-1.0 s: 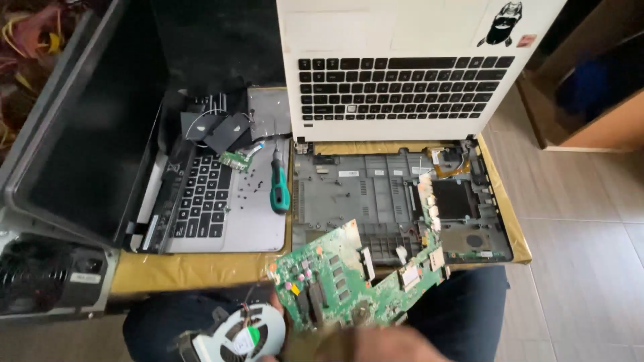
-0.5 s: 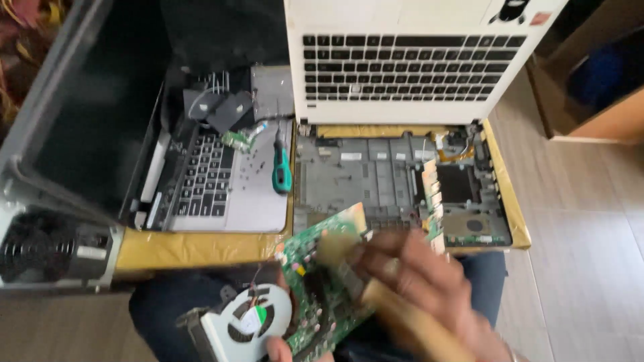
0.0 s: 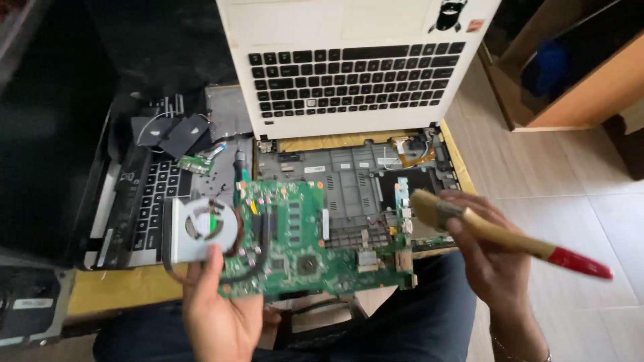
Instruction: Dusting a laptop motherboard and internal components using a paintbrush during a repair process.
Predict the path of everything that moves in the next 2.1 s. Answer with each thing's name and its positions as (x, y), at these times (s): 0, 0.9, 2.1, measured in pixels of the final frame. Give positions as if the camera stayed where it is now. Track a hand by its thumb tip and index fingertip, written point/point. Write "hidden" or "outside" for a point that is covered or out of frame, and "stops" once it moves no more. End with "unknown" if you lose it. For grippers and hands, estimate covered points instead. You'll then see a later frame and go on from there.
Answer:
green laptop motherboard with cooling fan: (295, 246) (326, 194) (335, 195)
wooden paintbrush with red tip: (508, 237) (498, 204) (505, 216)
left hand: (216, 256)/(203, 223) (259, 188)/(268, 192) (407, 273)/(385, 234)
right hand: (450, 227)/(442, 205) (456, 203)/(443, 187) (456, 216)/(448, 200)

